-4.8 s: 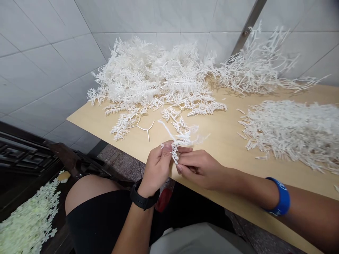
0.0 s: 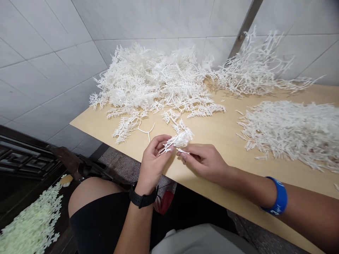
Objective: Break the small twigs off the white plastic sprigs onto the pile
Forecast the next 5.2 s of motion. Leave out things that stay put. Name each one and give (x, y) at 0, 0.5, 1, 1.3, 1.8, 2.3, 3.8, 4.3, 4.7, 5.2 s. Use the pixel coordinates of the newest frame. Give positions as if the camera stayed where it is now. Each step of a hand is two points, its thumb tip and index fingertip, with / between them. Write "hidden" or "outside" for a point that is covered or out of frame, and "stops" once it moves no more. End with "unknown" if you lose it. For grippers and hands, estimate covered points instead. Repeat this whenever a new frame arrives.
left hand: (174, 147)/(171, 138) (177, 150)/(172, 140) (177, 150)/(173, 141) (177, 151)/(173, 144) (178, 151)/(172, 147) (174, 149)/(170, 145) stops
right hand: (182, 153)/(180, 160) (182, 152)/(180, 161) (182, 154)/(179, 161) (181, 154)/(178, 160) (182, 153)/(178, 154) (187, 150)/(185, 149) (184, 153)/(184, 148) (183, 153)/(183, 148) (183, 152)/(181, 149) (187, 149)/(185, 146)

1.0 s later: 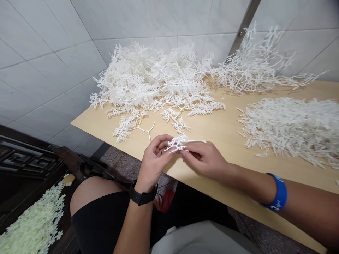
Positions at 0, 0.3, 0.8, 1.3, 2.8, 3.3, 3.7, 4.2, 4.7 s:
right hand: (182, 152)/(179, 159) (181, 152)/(178, 158) (182, 150)/(178, 152) (187, 148)/(185, 146) (184, 151)/(184, 146) (183, 151)/(183, 146) (183, 150)/(181, 146) (187, 146)/(184, 143) (186, 147)/(186, 147)

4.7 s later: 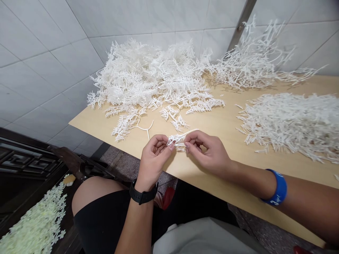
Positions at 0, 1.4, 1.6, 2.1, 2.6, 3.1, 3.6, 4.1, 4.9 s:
right hand: (185, 145)/(185, 145) (186, 142)/(184, 145) (187, 142)/(184, 145) (188, 142)/(185, 145) (188, 143)/(186, 146) (188, 143)/(186, 146) (187, 142)/(185, 146) (188, 141)/(184, 142) (191, 139)/(184, 141)

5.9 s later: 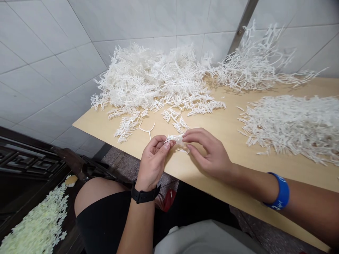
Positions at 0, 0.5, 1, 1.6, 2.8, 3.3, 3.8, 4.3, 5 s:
white plastic sprig: (176, 140) (176, 138) (173, 133) (177, 131) (185, 134) (182, 142) (189, 133) stops
left hand: (172, 144)/(167, 140) (171, 144)/(169, 141) (167, 141)/(165, 140) (178, 144)/(180, 144) (185, 136)/(182, 141) (166, 128)/(165, 136) (180, 134)/(185, 136) (181, 134)/(180, 147) (178, 132)/(180, 144)
right hand: (189, 144)/(182, 141) (186, 144)/(179, 134) (187, 143)/(179, 130) (186, 139)/(178, 137) (188, 136)/(188, 142) (184, 151)/(192, 165) (191, 138)/(193, 149) (188, 143)/(199, 156) (187, 143)/(200, 155)

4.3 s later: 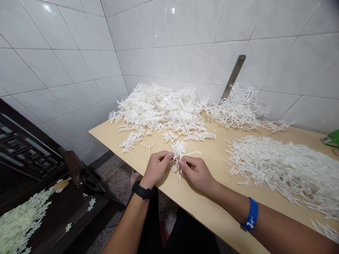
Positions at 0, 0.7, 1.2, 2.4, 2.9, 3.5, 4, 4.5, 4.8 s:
left hand: (175, 153)/(172, 164) (173, 152)/(173, 163) (176, 153)/(178, 166) (172, 150)/(176, 154) (172, 151)/(177, 155) (173, 150)/(178, 154) (173, 150)/(176, 154) (165, 146)/(169, 152) (170, 154)/(174, 153)
right hand: (179, 161)/(186, 175) (178, 161)/(187, 174) (178, 160)/(181, 171) (177, 163)/(181, 173) (174, 164)/(180, 171) (176, 157)/(181, 167) (176, 161)/(185, 171) (179, 173)/(188, 182) (181, 167)/(185, 176)

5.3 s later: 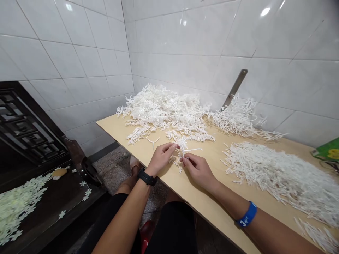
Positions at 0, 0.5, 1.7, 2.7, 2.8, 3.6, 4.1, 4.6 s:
white plastic sprig: (182, 150) (180, 154) (184, 152) (184, 157) (184, 156) (183, 151) stops
left hand: (177, 145)/(180, 148) (179, 149)/(177, 149) (186, 156)/(184, 154) (176, 145)/(172, 156) (177, 145)/(173, 157) (183, 153)/(180, 160) (186, 155)/(184, 153) (185, 155)/(183, 154)
right hand: (184, 158)/(183, 166) (181, 159)/(184, 170) (188, 154)/(187, 163) (183, 159)/(185, 177) (185, 158)/(186, 174) (184, 156)/(187, 160) stops

